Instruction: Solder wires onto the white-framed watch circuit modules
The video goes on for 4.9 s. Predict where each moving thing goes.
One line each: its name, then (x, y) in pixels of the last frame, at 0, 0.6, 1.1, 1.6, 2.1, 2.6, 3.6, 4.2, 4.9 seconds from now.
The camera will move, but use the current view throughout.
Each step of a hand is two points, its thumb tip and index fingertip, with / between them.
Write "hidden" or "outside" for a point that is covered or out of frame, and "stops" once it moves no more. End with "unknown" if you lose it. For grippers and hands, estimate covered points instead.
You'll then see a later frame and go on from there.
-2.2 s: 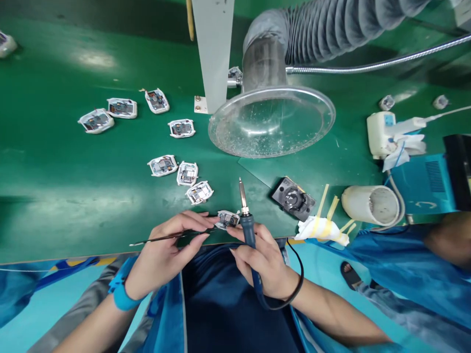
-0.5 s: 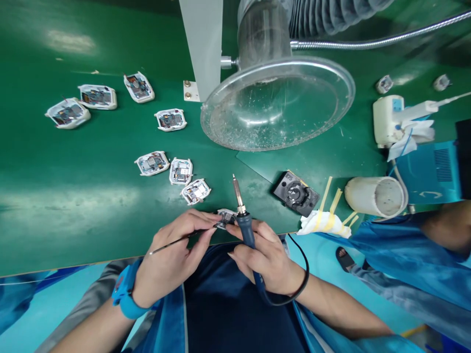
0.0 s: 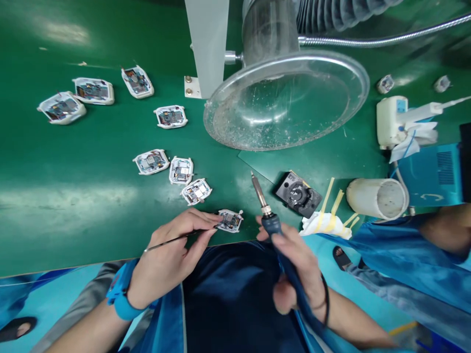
blue-handled soldering iron: (275, 231) (271, 252) (265, 249) (279, 247) (277, 237) (244, 232) hidden (265, 251) (262, 232)
black tweezers: (180, 237) (183, 241) (183, 242) (184, 243) (180, 240) (180, 236) (183, 247) (184, 247) (193, 264)
left hand: (212, 230)/(217, 231) (213, 231)/(218, 231) (212, 231)/(218, 232) (213, 231)/(217, 232) (212, 233)/(217, 230) (211, 232)/(215, 230) (214, 232)/(218, 234) (214, 232)/(217, 234) (222, 246)/(228, 250)
right hand: (271, 301)/(262, 243) (270, 261)/(266, 260) (263, 257)/(261, 260) (284, 262)/(275, 251) (268, 271)/(257, 267) (227, 268)/(231, 262) unknown

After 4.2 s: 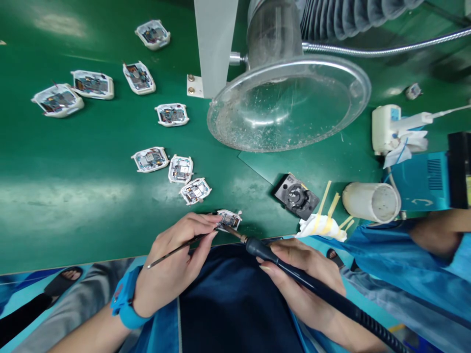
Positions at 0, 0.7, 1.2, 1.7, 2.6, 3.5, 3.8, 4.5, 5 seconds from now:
blue-handled soldering iron: (264, 252) (260, 233) (286, 218) (283, 218) (248, 233) (222, 221) (237, 246) (284, 259) (259, 264)
black tweezers: (181, 247) (190, 264) (247, 211) (246, 210) (254, 206) stops
white-framed watch module: (228, 221) (228, 219) (216, 217) (171, 176) hidden hidden hidden hidden hidden
white-framed watch module: (152, 34) (152, 34) (152, 34) (174, 117) (205, 235) (202, 230) (210, 233) (218, 233) (219, 232)
thin solder wire: hidden outside outside outside outside (51, 285) (52, 286) (56, 291) (69, 283)
left hand: (212, 232)/(216, 234) (220, 246)/(226, 251) (207, 215)/(218, 200) unknown
right hand: (264, 261)/(259, 261) (249, 265)/(241, 265) (275, 234)/(265, 230) (271, 237)/(261, 229) (228, 256)/(229, 257) (209, 245)/(207, 241) (222, 275)/(217, 267) (282, 270)/(287, 257) (261, 274)/(255, 270)

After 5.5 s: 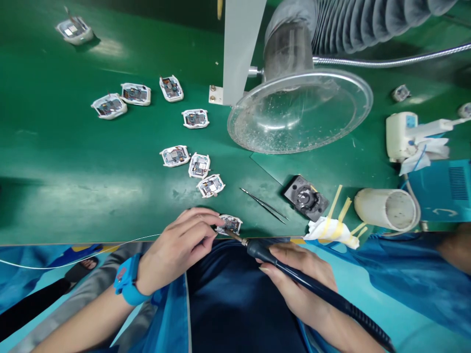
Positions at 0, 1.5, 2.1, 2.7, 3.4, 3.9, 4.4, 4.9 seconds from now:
blue-handled soldering iron: (264, 255) (267, 255) (292, 247) (301, 216) (277, 233) (270, 230) (269, 231) (257, 234)
black tweezers: (263, 205) (263, 205) (263, 205) (261, 208) (157, 247) (183, 235) (186, 232) (192, 237)
thin solder wire: (110, 249) (115, 249) (109, 253) (72, 255) stops
left hand: (214, 233)/(216, 244) (217, 231)/(219, 241) (205, 229)/(203, 240) (223, 231)/(230, 219) (196, 237)/(204, 237) (213, 238)/(215, 239) (216, 232)/(219, 233) (219, 233)/(222, 234)
right hand: (264, 262)/(258, 259) (266, 262)/(259, 261) (297, 268)/(283, 255) (276, 224)/(273, 230) (247, 256)/(254, 267) (247, 251)/(252, 259) (247, 251)/(252, 261) (237, 256)/(240, 262)

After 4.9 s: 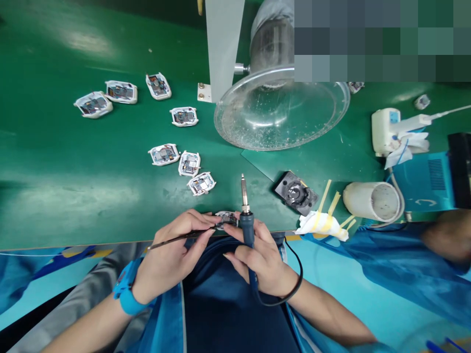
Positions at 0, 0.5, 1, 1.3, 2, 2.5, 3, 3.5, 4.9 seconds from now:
blue-handled soldering iron: (248, 230) (276, 224) (267, 250) (263, 247) (274, 246) (268, 235) (251, 232) (237, 231) (249, 228)
right hand: (229, 253)/(232, 259) (276, 270)/(275, 230) (266, 257)/(261, 255) (261, 256)/(254, 250) (275, 258)/(276, 248) (267, 264)/(260, 250) (244, 256)/(236, 259) (225, 258)/(226, 257) (234, 255)/(233, 252)

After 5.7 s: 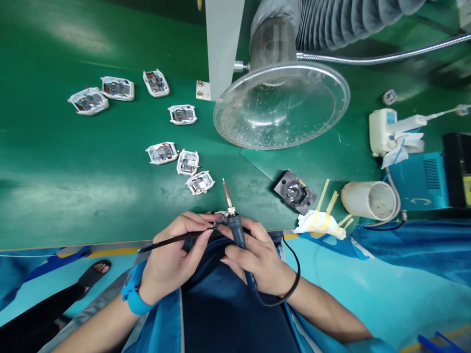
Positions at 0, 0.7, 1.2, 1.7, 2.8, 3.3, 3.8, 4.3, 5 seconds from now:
blue-handled soldering iron: (238, 232) (274, 252) (263, 249) (259, 247) (254, 229) (279, 209) (282, 208) (268, 234) (242, 212)
black tweezers: (177, 238) (179, 241) (179, 242) (178, 243) (199, 249) (244, 206) (246, 204) (259, 201) (259, 201)
white-framed watch module: (222, 218) (227, 220) (226, 220) (226, 220) (226, 220) (179, 161) (83, 3) stops
white-framed watch module: hidden (197, 57) (197, 57) (197, 57) (197, 57) (197, 57) (178, 44) (211, 217) (221, 217)
thin solder wire: (48, 255) (48, 255) (48, 255) (48, 255) (48, 255) (48, 255) (48, 255) (48, 255) (56, 272)
left hand: (208, 230)/(210, 233) (208, 231)/(209, 235) (209, 231)/(211, 234) (208, 232)/(210, 234) (225, 243)/(227, 242) (186, 166)/(185, 151) (185, 18)/(171, 41) (209, 218)/(217, 202) (203, 247)/(219, 244)
right hand: (224, 258)/(225, 257) (276, 269)/(276, 253) (261, 261)/(257, 249) (258, 256)/(252, 246) (242, 259)/(233, 260) (268, 220)/(260, 220) (267, 216)/(260, 216) (249, 244)/(247, 250) (228, 234)/(226, 235)

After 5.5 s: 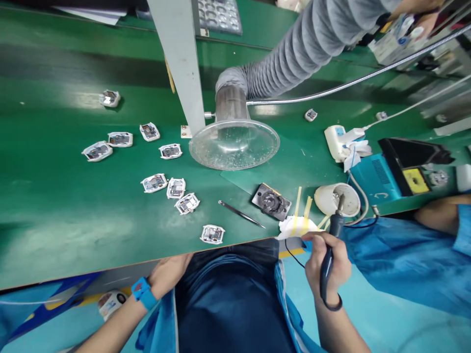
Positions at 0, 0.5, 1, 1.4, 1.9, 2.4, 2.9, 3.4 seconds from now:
blue-handled soldering iron: (335, 228) (228, 256) (262, 248) (249, 258) (244, 257) (245, 256) (245, 255) hidden
thin solder wire: (74, 298) (91, 271) (105, 265) (112, 262) stops
left hand: (195, 250)/(200, 250) (209, 280)/(214, 279) (197, 241)/(197, 251) (199, 246)/(200, 255) (199, 247)/(200, 256) (199, 247)/(201, 255) (202, 247)/(203, 255) (194, 244)/(196, 251)
right hand: (315, 235)/(309, 240) (222, 283)/(210, 284) (260, 262)/(264, 249) (246, 264)/(247, 267) (239, 263)/(243, 266) stops

